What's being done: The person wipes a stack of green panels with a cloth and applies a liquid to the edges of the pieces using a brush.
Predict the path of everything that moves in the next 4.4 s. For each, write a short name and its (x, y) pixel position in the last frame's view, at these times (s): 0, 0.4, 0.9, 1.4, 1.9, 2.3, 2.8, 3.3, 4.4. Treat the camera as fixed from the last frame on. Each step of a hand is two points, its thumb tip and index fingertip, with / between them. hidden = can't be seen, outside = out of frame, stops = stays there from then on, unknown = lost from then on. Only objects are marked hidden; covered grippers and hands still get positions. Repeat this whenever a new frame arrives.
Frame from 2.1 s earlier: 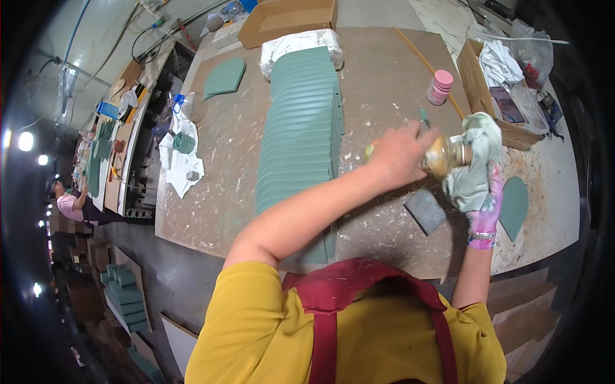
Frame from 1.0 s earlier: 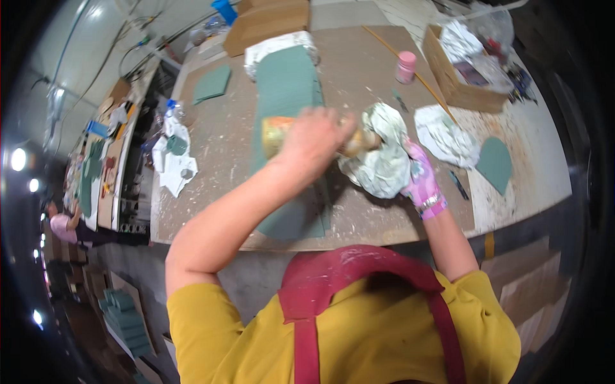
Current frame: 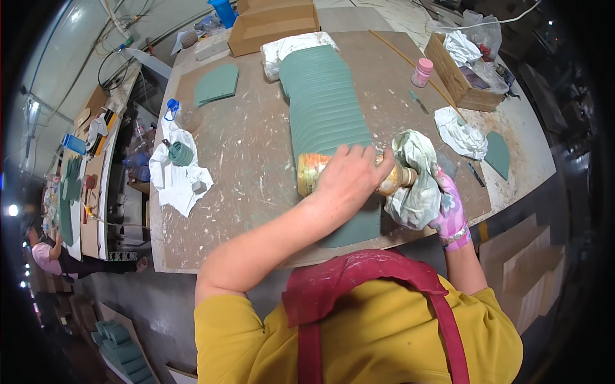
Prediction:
clear plastic bottle with orange cap: (351, 175) (316, 126) (227, 108) stops
crumpled green-stained white cloth: (414, 180) (384, 146) (405, 103) (334, 90) (362, 77) (324, 68) (334, 66) (332, 52) (326, 82)
left hand: (365, 173)/(386, 151) (324, 145)/(321, 109) (234, 105)/(209, 101) (319, 127)/(298, 117) (326, 119)/(302, 108) (308, 123)/(296, 116) stops
right hand: (435, 165)/(420, 155) (412, 127)/(392, 116) (432, 91)/(417, 84) (350, 110)/(336, 98) (373, 80)/(364, 72) (332, 76)/(316, 68) (338, 77)/(325, 67) (334, 55)/(330, 48) (326, 96)/(321, 89)

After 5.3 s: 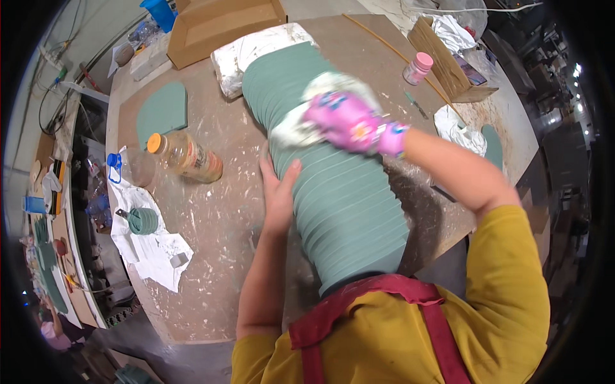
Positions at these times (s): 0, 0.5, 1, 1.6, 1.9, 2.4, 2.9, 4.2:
crumpled green-stained white cloth: (317, 111) (359, 107) (358, 127) (411, 137) (359, 186) (349, 176) (419, 195) (395, 150)
left hand: (297, 159)/(276, 141) (293, 158)/(269, 141) (299, 185)/(272, 164) (326, 274)/(282, 238) (356, 271)/(301, 239) (354, 265)/(298, 238) (353, 265)/(301, 236) (348, 277)/(294, 247)
right hand: (320, 129)/(306, 117) (368, 110)/(362, 101) (366, 129)/(354, 117) (420, 140)/(414, 125) (352, 208)/(334, 197) (350, 188)/(342, 175) (421, 206)/(419, 192) (401, 153)/(400, 144)

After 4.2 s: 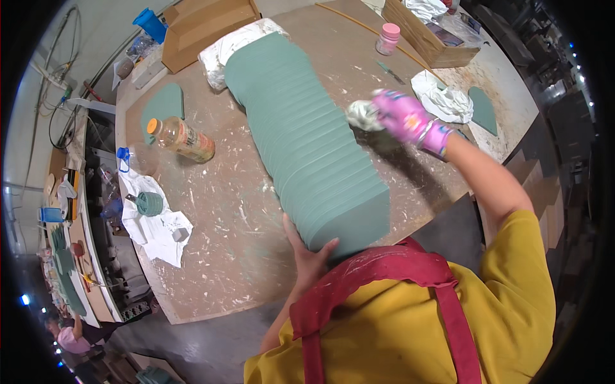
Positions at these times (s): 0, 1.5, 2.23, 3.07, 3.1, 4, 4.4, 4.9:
crumpled green-stained white cloth: (370, 114) hidden (385, 131) stops
small pink jar: (387, 40) (327, 123) (254, 128) (231, 140) (229, 140) (225, 138) stops
round pink jar lid: (391, 30) (354, 72) (384, 103) stops
small green-tipped brush: (389, 72) (389, 72) (387, 72) (318, 22) (314, 23) (280, 35) stops
left hand: (336, 241)/(283, 214) (349, 130)/(322, 79) (253, 155)/(224, 139) (241, 148)/(216, 143) (243, 148)/(218, 142) (234, 150)/(210, 146) stops
right hand: (375, 115)/(373, 107) (347, 101)/(336, 66) (391, 77)/(394, 78) (326, 27)/(326, 26) (320, 26)/(320, 25) (290, 31)/(288, 36) (289, 32)/(287, 36) (295, 24)/(292, 30)

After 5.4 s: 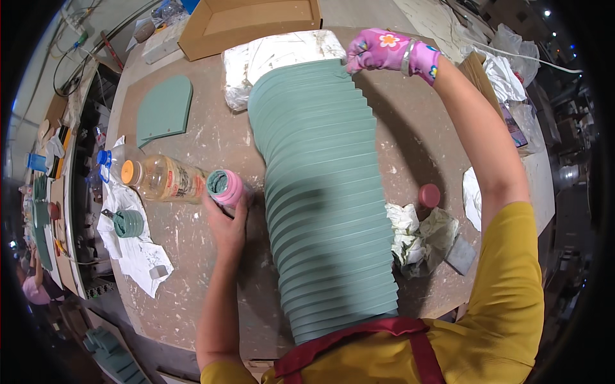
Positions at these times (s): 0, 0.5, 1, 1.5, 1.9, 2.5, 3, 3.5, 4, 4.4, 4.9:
small green-tipped brush: (345, 65) (347, 68) (350, 71) (371, 81) (377, 87) (366, 88) (368, 70) (343, 81) (328, 111) (328, 109) (304, 129)
left hand: (240, 194)/(211, 176) (243, 193)/(215, 178) (244, 193)/(216, 177) (243, 192)/(212, 175) (243, 192)/(211, 177) (242, 193)/(214, 175) (243, 192)/(213, 176) (242, 193)/(211, 176) (248, 190)/(224, 173) stops
right hand: (357, 64)/(358, 65) (355, 66)/(363, 63) (355, 68)/(361, 68) (378, 78)/(392, 80) (382, 88)/(385, 81) (374, 84)/(381, 82) (374, 68)/(379, 65) (353, 80)/(359, 74) (337, 104)/(347, 96) (338, 100)/(351, 95) (315, 122)/(324, 110)

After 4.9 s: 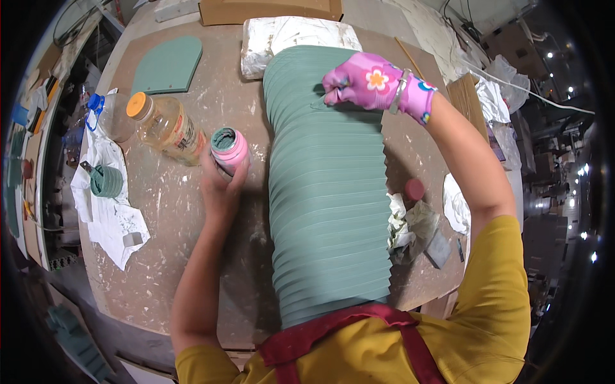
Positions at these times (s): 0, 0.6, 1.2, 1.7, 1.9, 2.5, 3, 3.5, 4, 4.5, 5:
small green-tipped brush: (321, 102) (348, 125) (353, 144) (357, 134) (341, 141) (347, 138) (342, 173) (353, 142) (386, 143) (383, 186) (364, 185)
right hand: (328, 100)/(336, 92) (357, 115)/(368, 114) (362, 132)/(369, 129) (362, 129)/(380, 121) (349, 140)/(361, 134) (360, 136)/(374, 129) (349, 175)/(367, 168) (358, 141)/(376, 138) (393, 142)/(405, 144) (391, 187)/(405, 185) (372, 187)/(387, 173)

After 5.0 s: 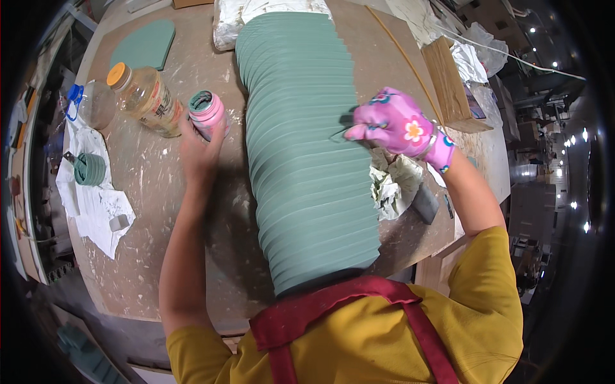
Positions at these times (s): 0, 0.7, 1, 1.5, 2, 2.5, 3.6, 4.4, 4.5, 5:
small green-tipped brush: (341, 135) (326, 135) (342, 136) (386, 127) (320, 122) (309, 127) (331, 25) (354, 32) (333, 32) (340, 39)
right hand: (349, 136)/(363, 124) (334, 135)/(349, 125) (353, 135)/(364, 130) (395, 127)/(403, 142) (327, 121)/(343, 122) (321, 128)/(334, 123) (340, 22)/(352, 30) (356, 30)/(362, 39) (341, 31)/(348, 38) (348, 36)/(355, 42)

